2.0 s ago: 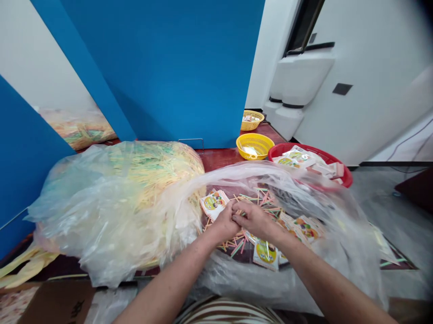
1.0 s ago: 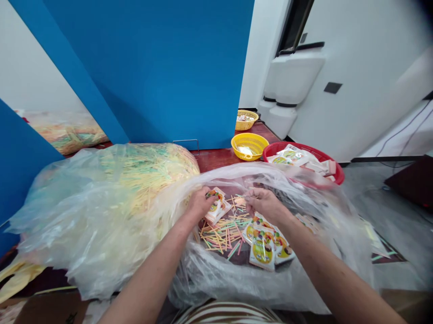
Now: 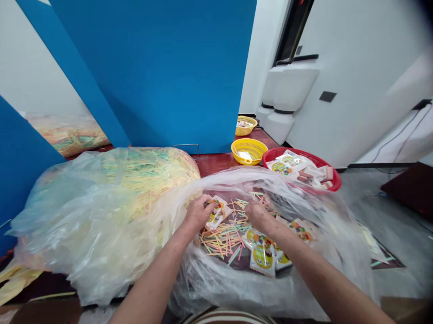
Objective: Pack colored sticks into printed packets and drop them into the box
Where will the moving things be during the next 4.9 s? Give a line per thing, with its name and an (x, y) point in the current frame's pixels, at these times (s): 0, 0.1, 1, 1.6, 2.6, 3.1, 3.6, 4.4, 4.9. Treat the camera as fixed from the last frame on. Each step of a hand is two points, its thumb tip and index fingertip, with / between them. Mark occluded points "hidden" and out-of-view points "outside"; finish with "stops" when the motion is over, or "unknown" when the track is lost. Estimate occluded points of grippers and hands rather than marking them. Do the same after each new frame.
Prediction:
printed packet: (217, 212) (216, 212) (223, 225) (240, 241) hidden hidden hidden hidden hidden
bunch of colored sticks: (253, 203) (254, 203) (232, 212) hidden hidden hidden hidden hidden hidden
bunch of colored sticks: hidden hidden hidden hidden (220, 224) (229, 216) (220, 211) (229, 222) (237, 217)
left hand: (217, 203)/(214, 206) (217, 205)/(215, 208) (225, 218)/(225, 224) (240, 238)/(248, 235) (208, 214)/(213, 209) (233, 202)/(237, 208) (216, 198)/(223, 198) (237, 229)/(241, 223) (221, 201)/(215, 196)

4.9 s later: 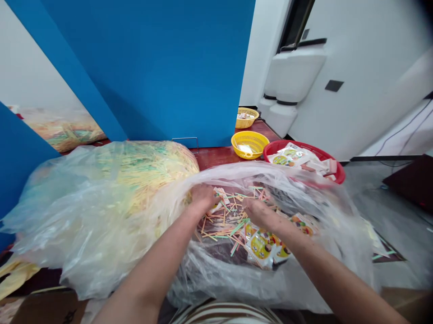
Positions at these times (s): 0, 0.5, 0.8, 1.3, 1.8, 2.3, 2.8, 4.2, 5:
printed packet: (218, 199) (224, 201) (221, 205) (224, 207) (218, 201) (218, 201) (227, 205) (227, 221) (228, 241)
bunch of colored sticks: (235, 211) (242, 207) (248, 203) (247, 202) (231, 200) (235, 216) (251, 197) (234, 210) hidden
left hand: (220, 196)/(213, 191) (218, 192)/(221, 190) (217, 194)/(216, 195) (226, 204)/(225, 196) (239, 209)/(235, 211) (240, 222)/(240, 222) (225, 209)/(219, 204) (230, 213)/(233, 210) (232, 220)/(238, 219)

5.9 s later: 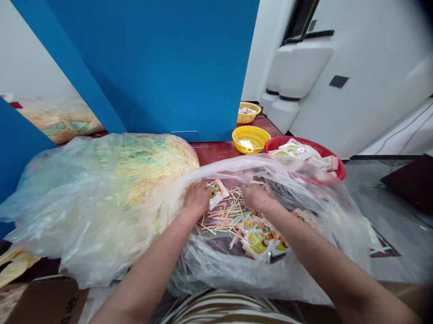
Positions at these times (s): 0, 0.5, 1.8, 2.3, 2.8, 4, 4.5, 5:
bunch of colored sticks: (223, 214) (223, 214) (223, 214) (219, 217) (228, 205) (228, 213) (253, 194) (229, 194)
left hand: (207, 194)/(210, 191) (209, 195)/(212, 193) (208, 195)/(212, 192) (211, 194)/(212, 190) (219, 197)/(223, 198) (241, 225)/(238, 225) (221, 192)/(214, 189) unknown
right hand: (247, 196)/(242, 196) (238, 212)/(234, 203) (245, 205)/(239, 204) (233, 226)/(229, 226) unknown

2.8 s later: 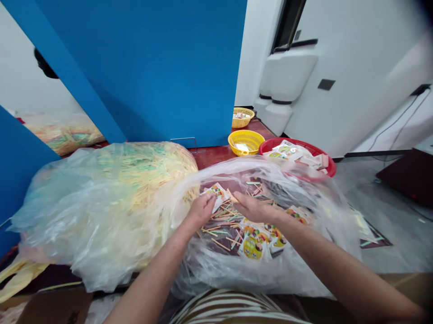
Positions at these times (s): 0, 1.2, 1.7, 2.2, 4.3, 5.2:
printed packet: (216, 195) (216, 195) (218, 199) hidden (214, 216) (208, 214)
bunch of colored sticks: (227, 207) (227, 214) (250, 194) (228, 196) hidden hidden
left hand: (217, 198)/(222, 200) (239, 224)/(236, 224) (219, 195)/(213, 193) unknown

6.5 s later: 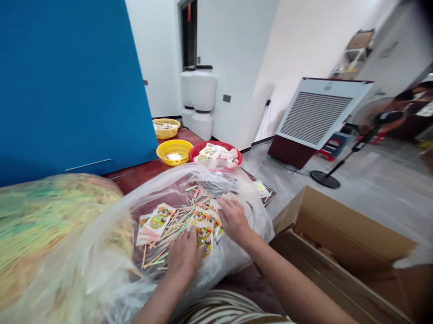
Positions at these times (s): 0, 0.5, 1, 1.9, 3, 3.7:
stack of filled printed packets: (206, 225) (213, 214) (217, 220) (222, 221) (219, 227) (214, 228)
right hand: (220, 211)/(217, 203) (228, 199)/(229, 195) (224, 198)/(226, 198) (222, 210)/(212, 203) (225, 200)/(218, 203) unknown

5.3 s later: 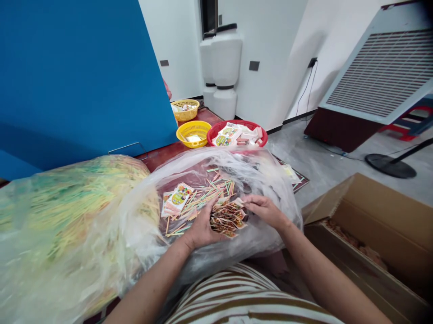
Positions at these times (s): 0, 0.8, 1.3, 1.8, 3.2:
stack of filled printed packets: (227, 217) (230, 218) (227, 206) (226, 210) (228, 210)
left hand: (230, 241)/(218, 196) (234, 241)/(213, 191) (232, 235)/(211, 189) (234, 235)/(217, 188) (235, 234)/(217, 189)
right hand: (244, 206)/(238, 203) (246, 187)/(230, 193) (247, 181)/(226, 186) (231, 193)/(222, 187) (237, 181)/(226, 193)

